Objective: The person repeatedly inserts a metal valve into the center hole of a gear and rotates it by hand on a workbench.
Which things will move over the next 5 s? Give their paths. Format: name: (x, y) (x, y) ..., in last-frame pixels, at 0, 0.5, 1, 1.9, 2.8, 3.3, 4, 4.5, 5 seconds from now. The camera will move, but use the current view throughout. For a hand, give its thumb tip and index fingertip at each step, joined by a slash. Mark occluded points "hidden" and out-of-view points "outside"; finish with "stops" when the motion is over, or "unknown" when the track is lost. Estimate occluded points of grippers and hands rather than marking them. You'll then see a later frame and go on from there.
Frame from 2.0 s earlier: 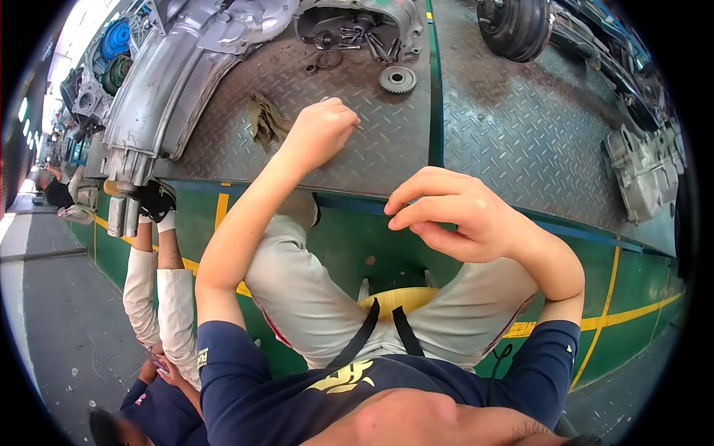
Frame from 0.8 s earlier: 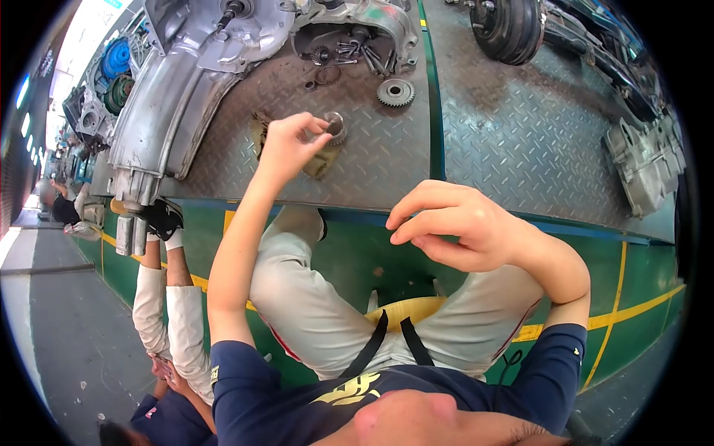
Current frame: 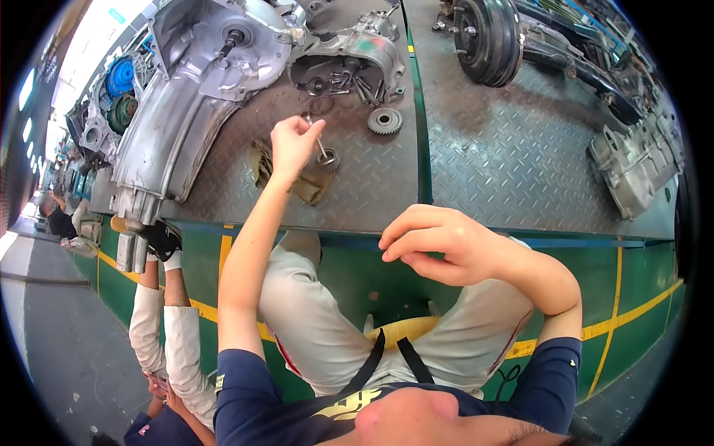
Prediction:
metal engine valve: (321, 147) (320, 153) (349, 147) (327, 157) (309, 161) (311, 158) (324, 160) (341, 120) (316, 152)
left hand: (323, 124)/(312, 136) (314, 160)/(313, 152) (349, 151)/(342, 145) (333, 170)/(325, 165) (289, 157)/(285, 159) (296, 169)/(294, 164) (331, 182)/(332, 177) (345, 128)/(337, 123) (298, 143)/(297, 147)
right hand: (411, 259)/(393, 258) (418, 260)/(402, 259) (422, 261)/(406, 260) (429, 253)/(410, 252) (435, 248)/(418, 246) (441, 248)/(423, 247) (441, 247)/(423, 245) stops

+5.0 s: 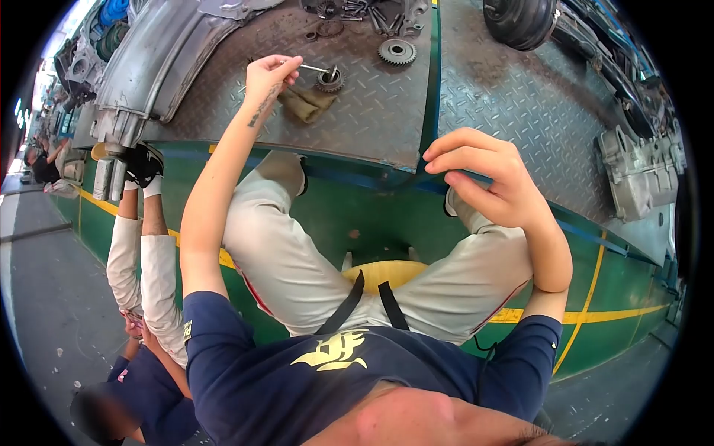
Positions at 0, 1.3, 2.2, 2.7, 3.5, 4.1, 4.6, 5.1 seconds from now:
metal engine valve: (320, 70) (324, 66) (364, 49) (314, 72) (315, 72) (316, 71) (328, 81) (349, 41)
left hand: (301, 59)/(299, 64) (317, 48)/(312, 56) (365, 57)/(356, 52) (297, 64)/(293, 73) (367, 75)/(362, 69) (300, 60)/(294, 66) (334, 104)/(332, 95) (352, 47)/(342, 44)

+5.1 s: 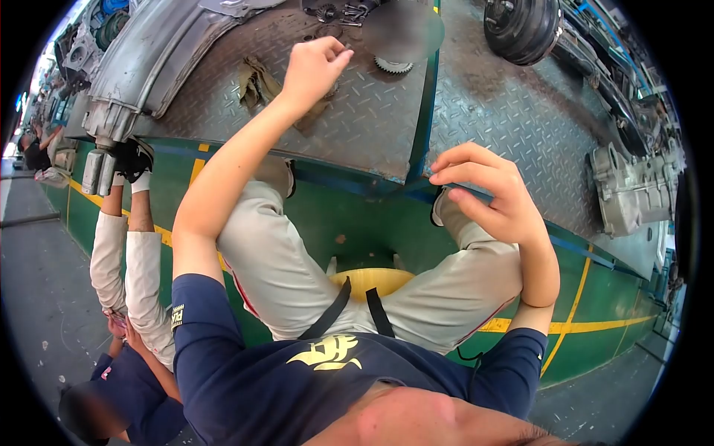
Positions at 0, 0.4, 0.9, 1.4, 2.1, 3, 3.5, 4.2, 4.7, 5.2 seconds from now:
metal engine valve: (347, 47) (317, 74) (330, 86) (341, 44) (317, 66) (322, 75) (321, 73) stops
left hand: (349, 53)/(340, 50) (301, 62)/(297, 69) (346, 118)/(344, 104) (341, 49)/(335, 45) (309, 58)/(316, 56) (312, 69)/(299, 74) (318, 66)/(308, 63) (321, 56)/(321, 52) (322, 56)/(316, 53) (316, 54)/(314, 48)
right hand: (454, 193)/(441, 181) (452, 188)/(439, 176) (448, 177)/(433, 169) (466, 174)/(454, 167) (453, 172)/(440, 166) (454, 177)/(442, 172) (453, 177)/(442, 172) (459, 179)/(442, 173) (455, 175)/(443, 170) (459, 173)/(445, 168)

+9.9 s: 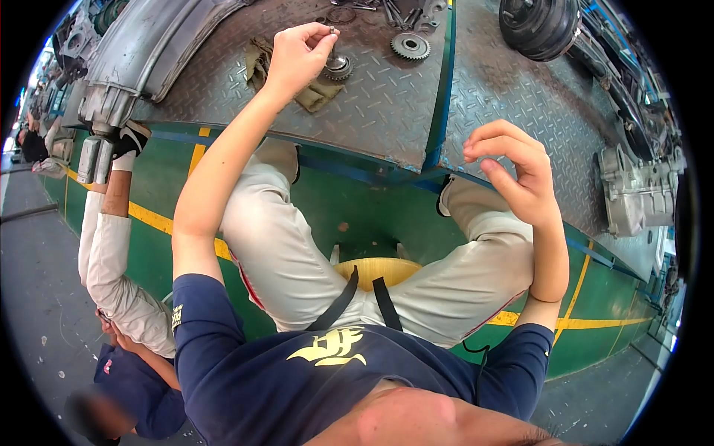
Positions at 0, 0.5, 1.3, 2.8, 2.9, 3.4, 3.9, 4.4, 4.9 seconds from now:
metal engine valve: (334, 55) (347, 56) (340, 61) (325, 55) (322, 57) (344, 54) (327, 54) (343, 55) (356, 50)
left hand: (335, 37)/(335, 34) (357, 51)/(350, 48) (343, 55)/(335, 49) (327, 37)/(315, 37) (325, 40)/(313, 40) (350, 39)/(337, 37) (329, 35)/(318, 34) (353, 41)/(345, 39) (364, 49)/(356, 46)

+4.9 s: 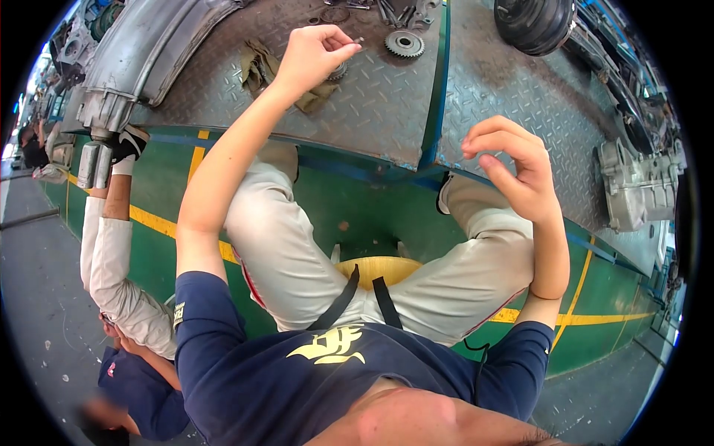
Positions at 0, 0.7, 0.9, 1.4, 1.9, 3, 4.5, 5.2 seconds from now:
metal engine valve: (349, 49) (327, 51) (328, 55) (351, 70) (367, 36) (327, 56) (318, 54) (360, 62)
left hand: (357, 48)/(349, 45) (324, 31)/(318, 38) (320, 42)/(313, 47) (359, 74)/(344, 69) (367, 41)/(352, 38) (319, 56)/(310, 57) (303, 45)/(298, 50) (367, 65)/(354, 59)
right hand: (483, 159)/(469, 151) (490, 162)/(477, 154) (488, 161)/(475, 152) (489, 162)/(478, 154) (493, 164)/(484, 155) (486, 163)/(477, 155) (485, 166)/(474, 161) (498, 170)/(491, 164)

